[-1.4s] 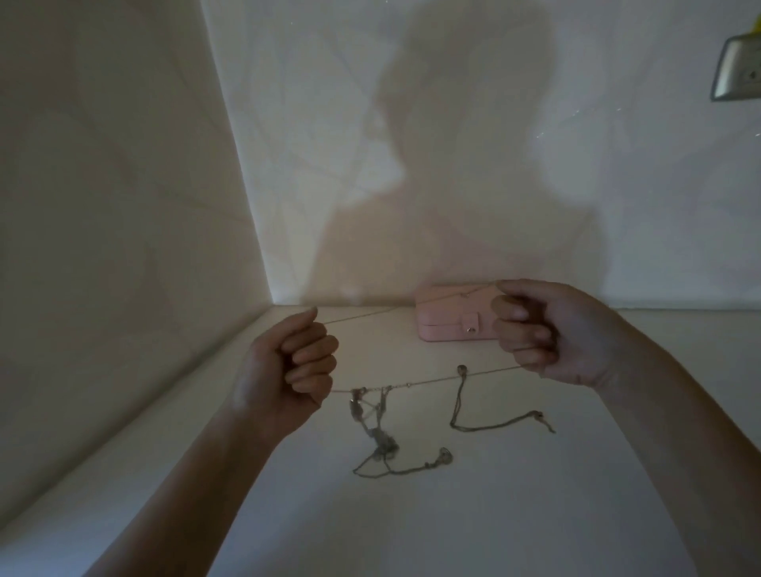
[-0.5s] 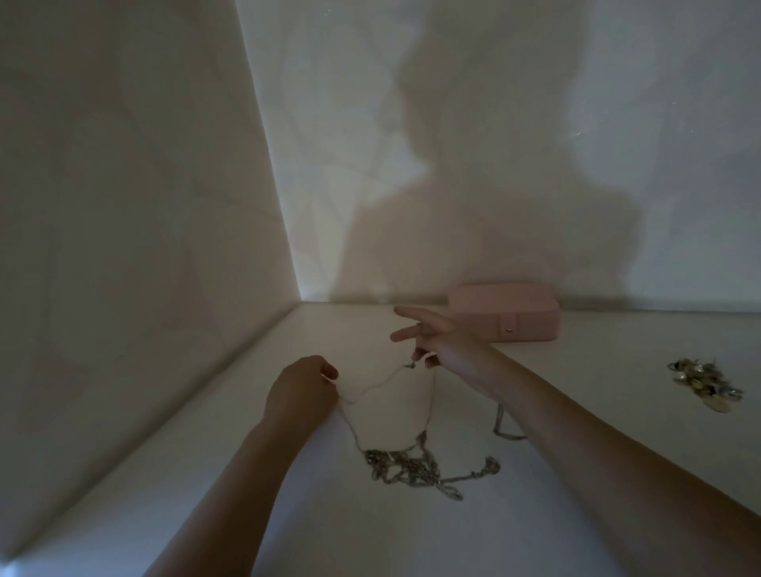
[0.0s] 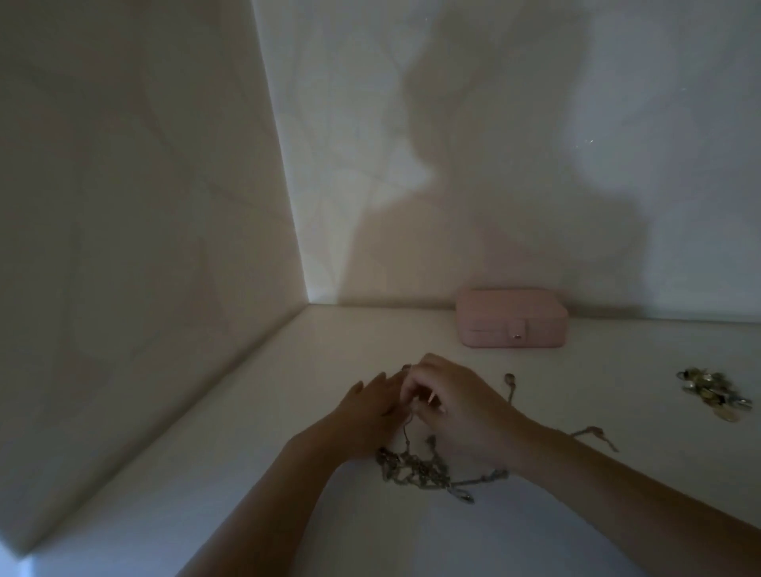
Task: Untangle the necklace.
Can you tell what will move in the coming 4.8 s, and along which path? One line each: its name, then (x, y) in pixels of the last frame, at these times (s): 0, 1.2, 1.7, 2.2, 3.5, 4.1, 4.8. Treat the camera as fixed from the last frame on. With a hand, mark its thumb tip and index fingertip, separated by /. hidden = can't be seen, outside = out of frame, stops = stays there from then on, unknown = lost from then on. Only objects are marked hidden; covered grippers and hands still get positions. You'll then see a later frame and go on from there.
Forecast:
thin rose-gold chain necklace: (405, 428) (371, 419) (314, 424) (379, 429) (301, 454) stops
tangled silver pendant necklaces: (419, 471) (513, 442) (540, 441) (534, 439) (537, 456) (626, 436) (596, 463)
dark folded chain necklace: (559, 429) (559, 429) (559, 429) (602, 424) (623, 432) stops
left hand: (409, 398)/(413, 382) (345, 403)/(302, 381) (390, 421)/(373, 388) (414, 459)/(350, 398) (471, 522)/(420, 433) (440, 448)/(373, 390) (516, 399)/(522, 396)
right hand: (409, 400)/(400, 403) (577, 502)/(547, 425) (462, 475)/(443, 424) (547, 468)/(549, 413) (542, 398)/(537, 410) (581, 359)/(595, 369) (529, 383)/(534, 388)

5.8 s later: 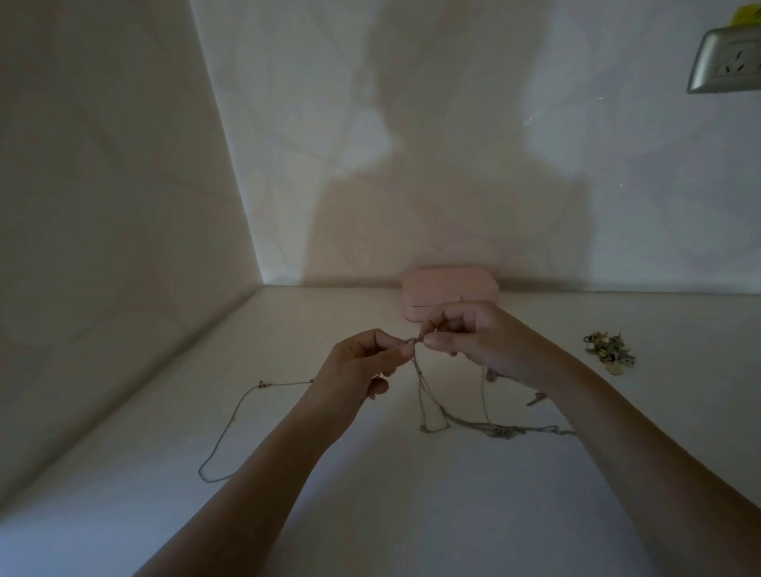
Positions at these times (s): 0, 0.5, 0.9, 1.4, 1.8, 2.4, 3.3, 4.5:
tangled silver pendant necklaces: (452, 410) (457, 417) (457, 401) (452, 384) (440, 401) (430, 404) (431, 411) (437, 410)
left hand: (415, 354)/(407, 361) (424, 374)/(412, 371) (433, 378)/(437, 396) (390, 346)/(398, 359) (433, 368)/(439, 369) (415, 348)/(423, 363) (418, 363)/(414, 367) (411, 367)/(412, 382)
right hand: (422, 339)/(421, 343) (414, 351)/(408, 353) (447, 316)/(442, 317) (437, 332)/(437, 337) (425, 343)/(409, 344) (428, 340)/(420, 352) (420, 370)/(419, 369) (422, 376)/(420, 370)

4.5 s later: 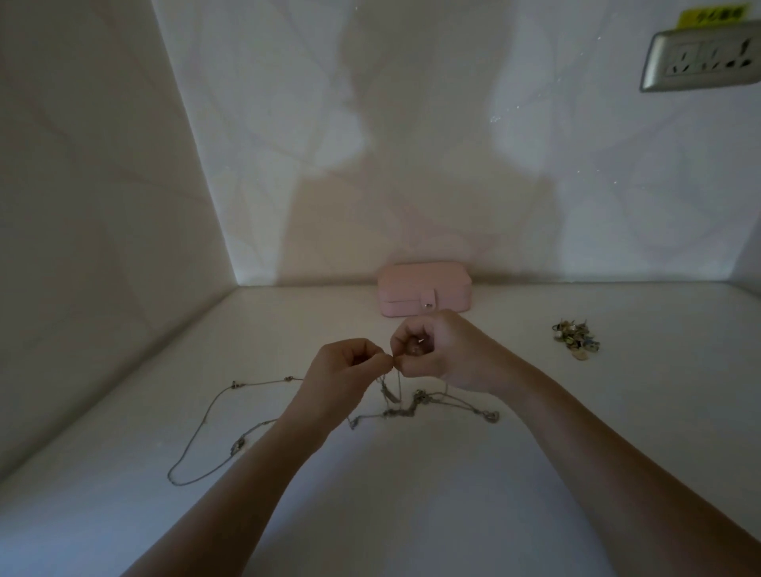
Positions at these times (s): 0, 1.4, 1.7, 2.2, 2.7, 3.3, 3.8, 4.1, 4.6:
tangled silver pendant necklaces: (410, 401) (398, 401) (398, 403) (401, 400) (399, 402) (403, 398) (404, 402) (390, 403) (406, 412)
left hand: (384, 361)/(385, 375) (390, 355)/(390, 357) (392, 357)/(390, 360) (370, 358)/(381, 367) (389, 379)/(398, 388) (390, 368)/(384, 369) (398, 408)/(392, 393) (391, 391)/(344, 366) (403, 404)/(413, 381)
right hand: (394, 368)/(392, 363) (394, 348)/(399, 332) (396, 359)/(401, 338) (394, 362)/(379, 365) (386, 358)/(382, 361) (394, 346)/(389, 359) (397, 357)/(402, 364) (399, 343)/(421, 344) (412, 355)/(402, 361)

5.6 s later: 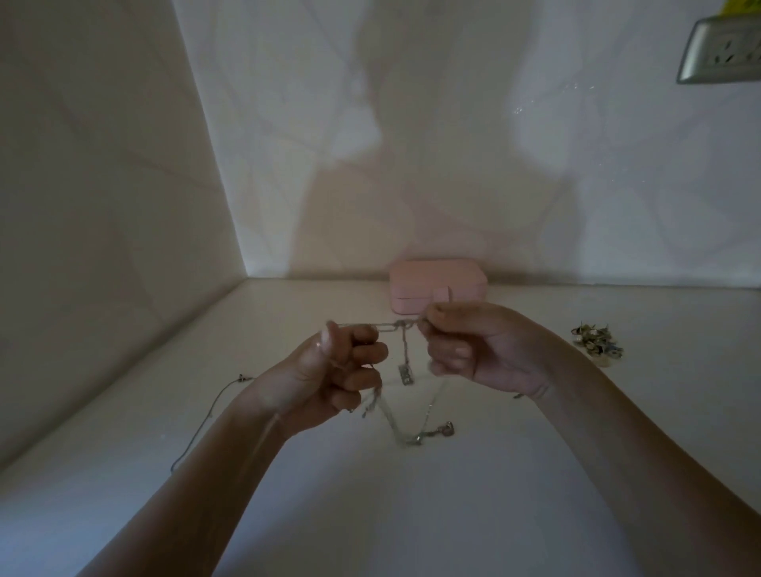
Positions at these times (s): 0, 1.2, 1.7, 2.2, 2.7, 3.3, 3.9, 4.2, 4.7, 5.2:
tangled silver pendant necklaces: (404, 381) (411, 388) (404, 372) (422, 345) (429, 359) (419, 395) (425, 404) (421, 407) (414, 374) (419, 378)
left hand: (321, 327)/(364, 339) (342, 313)/(392, 319) (283, 285)/(333, 296) (265, 273)/(358, 295) (256, 335)/(278, 378) (362, 488)/(382, 399) (413, 532)/(391, 392) (427, 550)/(390, 410) (440, 568)/(397, 416) (418, 492)/(419, 446)
right hand: (427, 323)/(420, 334) (436, 350)/(434, 358) (422, 355)/(422, 366) (489, 301)/(489, 320) (524, 325)/(551, 343) (507, 355)/(484, 352) (422, 398)/(430, 390) (425, 408)/(437, 402) (414, 353)/(424, 354) (412, 316)/(419, 324)

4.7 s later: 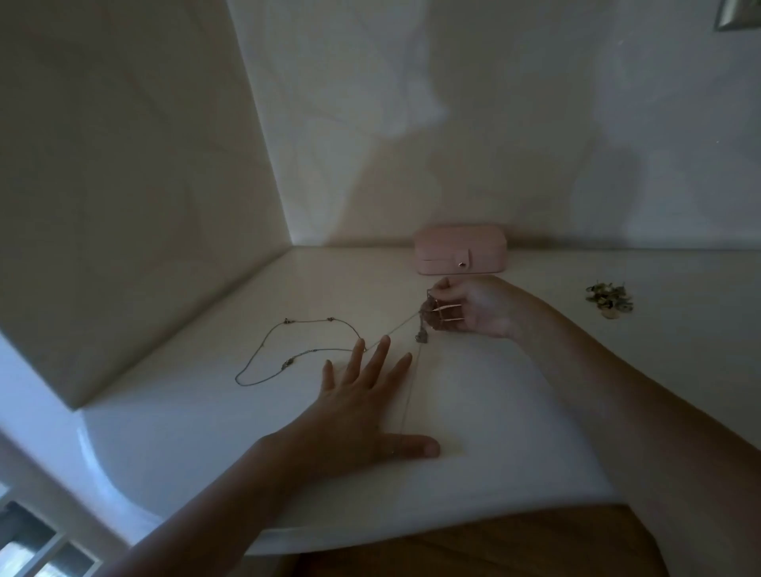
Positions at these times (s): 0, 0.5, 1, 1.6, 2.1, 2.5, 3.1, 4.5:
tangled silver pendant necklaces: (426, 316) (429, 317) (423, 331) (423, 337) (429, 323) (456, 305) (493, 368) (464, 320)
left hand: (432, 450)/(409, 348) (421, 401)/(425, 370) (419, 283)/(420, 283) (419, 299)/(425, 298) (379, 247)/(366, 270) (343, 246)/(361, 244) (377, 308)/(403, 301) (463, 350)/(443, 315)
right hand: (427, 300)/(435, 299) (424, 266)/(429, 271) (414, 266)/(419, 267) (427, 256)/(428, 262) (433, 274)/(435, 264) (488, 211)/(503, 249) (448, 295)/(437, 303) (468, 277)/(470, 281)

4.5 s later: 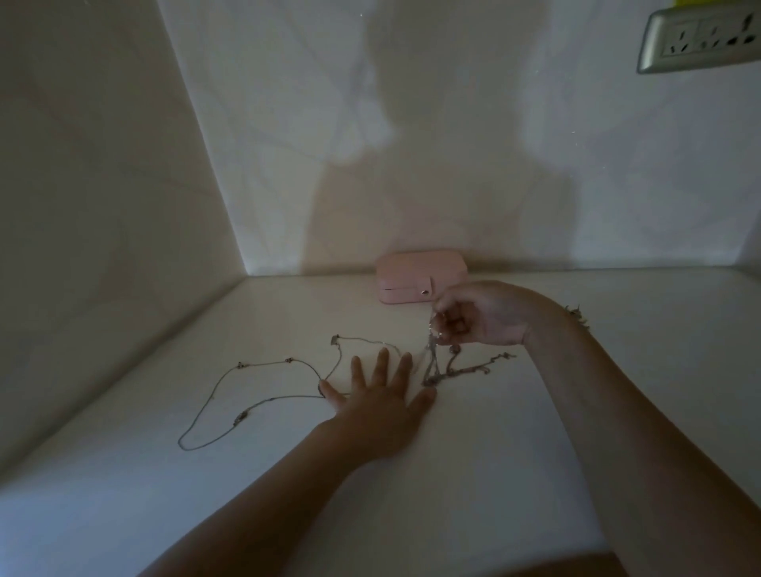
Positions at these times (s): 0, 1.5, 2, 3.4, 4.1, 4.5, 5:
tangled silver pendant necklaces: (430, 357) (411, 360) (411, 357) (396, 347) (403, 355) (405, 358) (407, 352)
left hand: (430, 388)/(408, 349) (412, 347)/(415, 334) (397, 339)/(396, 345) (384, 332)/(392, 328) (386, 327)/(384, 337) (380, 330)/(390, 330) (381, 329)/(382, 337)
right hand: (431, 312)/(433, 317) (400, 308)/(406, 312) (415, 349)/(406, 326) (387, 328)/(388, 326) (384, 326)/(388, 321) stops

